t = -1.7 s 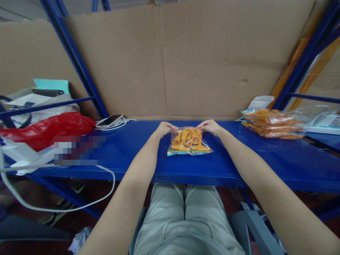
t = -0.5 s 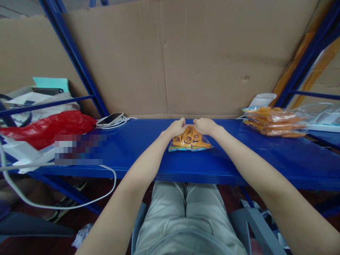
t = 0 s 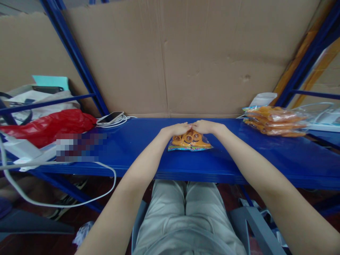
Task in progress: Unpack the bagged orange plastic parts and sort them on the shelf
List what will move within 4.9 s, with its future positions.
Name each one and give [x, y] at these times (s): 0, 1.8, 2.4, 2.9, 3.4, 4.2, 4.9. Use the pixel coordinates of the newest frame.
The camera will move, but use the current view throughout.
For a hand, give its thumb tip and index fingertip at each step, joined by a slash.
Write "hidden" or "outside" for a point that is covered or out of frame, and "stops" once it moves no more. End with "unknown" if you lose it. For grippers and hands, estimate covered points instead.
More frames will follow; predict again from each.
clear plastic bag with colorful header: [190, 140] [195, 131] [195, 131] [194, 131] [194, 131] stops
bunch of orange plastic parts: [190, 139] [195, 130] [195, 130] [194, 131] [194, 131] [194, 133] [194, 135]
left hand: [190, 127]/[192, 126] [189, 120]/[186, 123] [188, 121]/[185, 123] [187, 120]/[185, 123] [189, 120]/[187, 124] [190, 123]/[195, 122] [191, 123]/[193, 123]
right hand: [191, 127]/[189, 129] [196, 120]/[193, 122] [194, 121]/[195, 126] [194, 123]/[193, 127] [195, 123]/[198, 125] [194, 123]/[193, 125] [194, 122]/[192, 123]

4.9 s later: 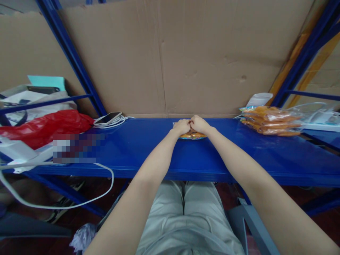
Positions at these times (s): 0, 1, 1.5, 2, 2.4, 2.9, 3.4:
left hand: [189, 123]/[191, 123] [189, 123]/[191, 121] [188, 124]/[189, 123] [189, 125]/[189, 123] [193, 128]/[195, 125] [190, 123]/[192, 125] [183, 121]/[184, 124]
right hand: [192, 122]/[189, 123] [191, 123]/[192, 124] [197, 118]/[197, 120] [198, 120]/[196, 123] [204, 121]/[207, 122] [198, 122]/[201, 125] [189, 124]/[190, 129]

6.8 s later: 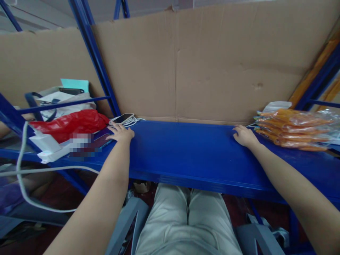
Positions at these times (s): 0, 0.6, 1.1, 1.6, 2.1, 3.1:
left hand: [129, 127]/[120, 122] [153, 124]/[149, 117] [162, 132]/[164, 129] stops

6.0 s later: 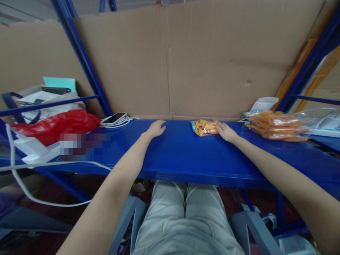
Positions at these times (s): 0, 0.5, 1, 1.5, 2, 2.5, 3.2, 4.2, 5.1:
clear plastic bag with colorful header: [206, 127] [197, 126] [192, 130] [192, 129] [192, 129] [193, 129] [193, 132] [189, 133] [191, 126]
bunch of orange plastic parts: [207, 127] [200, 127] [195, 131] [195, 130] [195, 130] [196, 130] [193, 133] [189, 134] [192, 127]
left hand: [165, 127]/[166, 122] [199, 132]/[200, 125] [193, 132]/[195, 126] [192, 132]/[195, 127] [193, 132]/[194, 127] [192, 132]/[195, 127] [192, 126]/[192, 128] [182, 126]/[175, 128] [184, 123]/[179, 118]
right hand: [215, 126]/[213, 124] [202, 125]/[201, 123] [197, 138]/[194, 124] [204, 129]/[201, 130] [205, 130]/[204, 130] [209, 126]/[207, 128] [212, 126]/[211, 129] [196, 127]/[196, 124] [203, 133]/[205, 126]

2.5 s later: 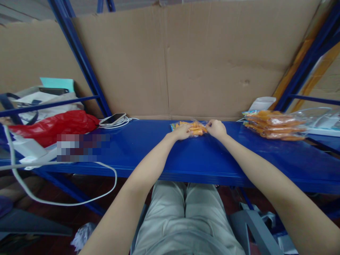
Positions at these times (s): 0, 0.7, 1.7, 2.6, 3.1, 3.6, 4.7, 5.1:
clear plastic bag with colorful header: [192, 129] [192, 132] [189, 133] [191, 126] [196, 126] [194, 125] [194, 118] [197, 117]
bunch of orange plastic parts: [195, 130] [192, 133] [189, 134] [191, 127] [196, 126] [194, 125] [194, 120] [197, 120]
left hand: [191, 132]/[195, 127] [191, 126]/[191, 128] [181, 126]/[175, 128] [183, 123]/[179, 117] [193, 130]/[196, 118] [183, 124]/[185, 124] [182, 110]/[183, 110] [192, 112]/[187, 107]
right hand: [208, 126]/[206, 127] [211, 125]/[210, 128] [196, 127]/[196, 124] [202, 132]/[204, 126] [200, 136]/[199, 124] [201, 136]/[197, 122] [210, 117]/[207, 114] [215, 113]/[212, 110]

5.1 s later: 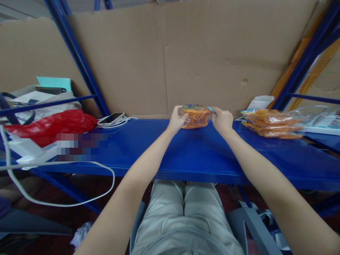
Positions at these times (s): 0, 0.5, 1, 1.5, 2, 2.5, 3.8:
clear plastic bag with colorful header: [195, 116] [194, 112] [194, 105] [192, 104] [193, 102] [195, 94] [201, 94]
left hand: [190, 111]/[185, 106] [188, 108]/[188, 108] [182, 99]/[186, 96] [182, 95]/[185, 93] [184, 104]/[187, 104] [188, 99]/[191, 96] [192, 102]/[192, 101]
right hand: [213, 112]/[210, 109] [210, 106]/[208, 108] [205, 92]/[203, 96] [200, 102]/[202, 104] [204, 100]/[202, 104] [204, 93]/[201, 94] [206, 98]/[204, 103]

